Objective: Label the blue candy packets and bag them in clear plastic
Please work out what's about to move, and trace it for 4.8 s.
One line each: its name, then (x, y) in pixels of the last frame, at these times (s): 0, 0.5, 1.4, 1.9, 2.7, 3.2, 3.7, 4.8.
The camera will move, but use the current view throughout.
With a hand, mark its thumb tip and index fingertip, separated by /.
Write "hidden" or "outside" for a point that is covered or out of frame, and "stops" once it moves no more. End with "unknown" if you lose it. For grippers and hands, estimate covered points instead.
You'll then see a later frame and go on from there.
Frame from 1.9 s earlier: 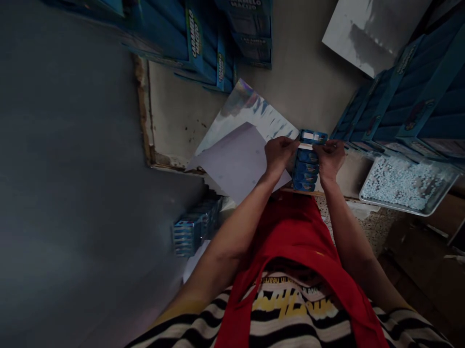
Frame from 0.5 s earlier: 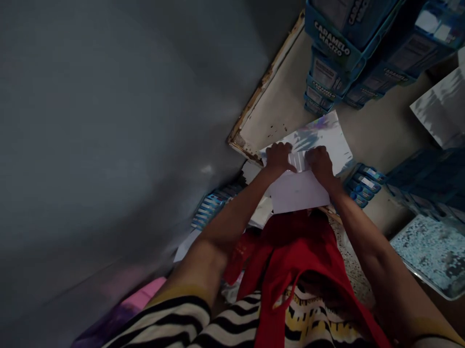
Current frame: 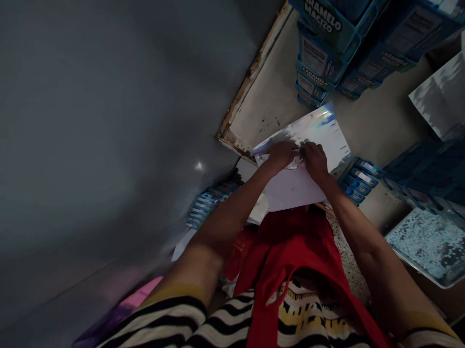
small holographic label: hidden (304, 158) (352, 196) (353, 185) (357, 186) stops
small holographic label: hidden hidden hidden hidden (368, 210) (363, 210) (362, 212) (349, 193)
left hand: (299, 153)/(298, 152) (295, 149)/(295, 151) (347, 189)/(341, 189) (347, 179)/(345, 179) (341, 179)/(336, 178) (357, 206)/(345, 198) (358, 207)/(346, 204) (343, 187)/(337, 188)
right hand: (305, 154)/(301, 144) (305, 170)/(300, 164) (361, 196)/(355, 200) (359, 186)/(356, 189) (378, 193)/(375, 200) (379, 198)/(372, 202) (377, 206)/(373, 207) (356, 193)/(365, 198)

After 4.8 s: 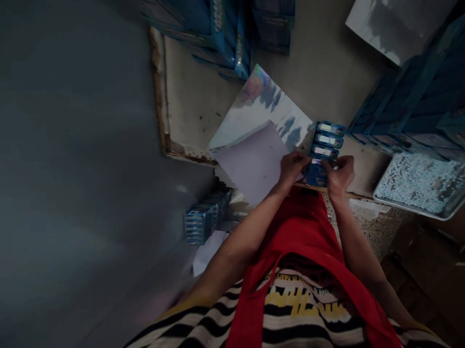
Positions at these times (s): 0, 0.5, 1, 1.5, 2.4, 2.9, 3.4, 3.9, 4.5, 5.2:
white-backed label sheet: (253, 160) (259, 163) (261, 169) (262, 172) (258, 172) (251, 166) (251, 166) (251, 166) (263, 171) (262, 171)
small holographic label: hidden hidden hidden hidden (282, 153) (306, 175) (313, 172) stops
left hand: (312, 157)/(307, 160) (258, 126)/(251, 120) (266, 138)/(262, 133) (260, 130)/(260, 135) (266, 139)/(268, 136) (303, 166)/(299, 167) (306, 168)/(303, 171) (308, 167)/(304, 170) (270, 139)/(260, 123) (267, 133)/(269, 136)
right hand: (326, 158)/(338, 161) (336, 163)/(347, 157) (283, 138)/(277, 130) (271, 141)/(263, 130) (289, 158)/(291, 160) (314, 176)/(315, 180) (321, 169)/(322, 173) (322, 168)/(329, 172) (332, 164)/(337, 160) (274, 136)/(269, 134)

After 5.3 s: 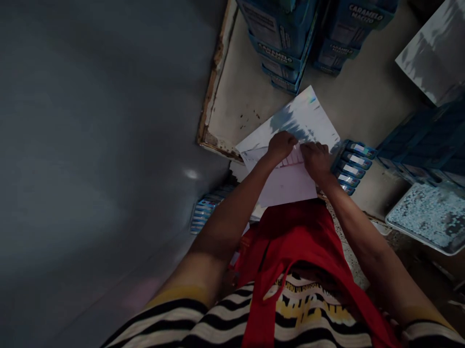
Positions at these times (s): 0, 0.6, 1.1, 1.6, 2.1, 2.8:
small holographic label: (300, 155) (323, 180) (329, 202) (331, 196) (335, 194) hidden
left hand: (295, 142)/(296, 145) (307, 164)/(305, 164) (325, 195)/(318, 196) (327, 190)/(322, 190) (329, 187)/(325, 190) (267, 155)/(261, 146)
right hand: (304, 152)/(300, 150) (327, 189)/(330, 190) (337, 204)/(336, 207) (341, 195)/(339, 197) (342, 195)/(353, 197) (281, 135)/(278, 133)

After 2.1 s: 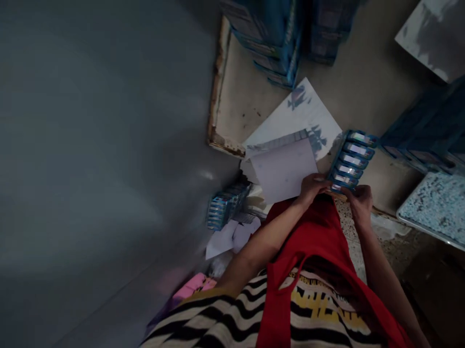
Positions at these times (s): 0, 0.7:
left hand: (331, 180)/(328, 183) (268, 151)/(264, 143)
right hand: (344, 188)/(357, 190) (281, 130)/(278, 128)

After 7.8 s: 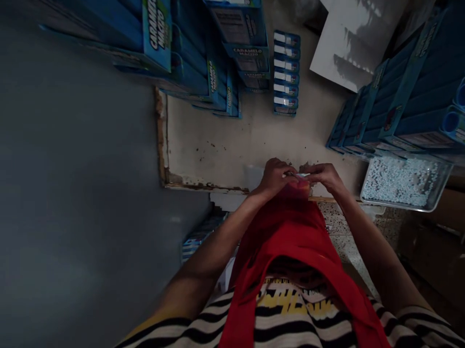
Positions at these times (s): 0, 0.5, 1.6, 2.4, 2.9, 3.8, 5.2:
holographic label sheet: (286, 185) (285, 185) (291, 187) (292, 191) (291, 190) (301, 183) (297, 177)
left hand: (296, 176)/(296, 174) (297, 175)/(297, 173) (296, 173)/(299, 175) (287, 176)/(284, 179) (276, 173)/(278, 172) (260, 148)/(251, 155) (274, 156)/(272, 156)
right hand: (303, 177)/(303, 173) (303, 175)/(299, 175) (304, 173)/(302, 177) (297, 172)/(295, 174) (294, 171)/(292, 174) (286, 158)/(285, 163) (298, 157)/(289, 161)

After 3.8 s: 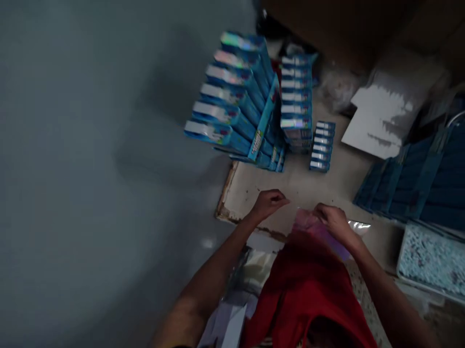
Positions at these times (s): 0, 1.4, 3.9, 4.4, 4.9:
holographic label sheet: (325, 233) (322, 229) (327, 216) stops
small whitish round container: hidden hidden (266, 313) outside outside
left hand: (293, 199)/(285, 203) (303, 212)/(302, 211) unknown
right hand: (314, 209)/(313, 213) (324, 213)/(316, 215) (239, 340)/(265, 294) outside outside/(216, 340)

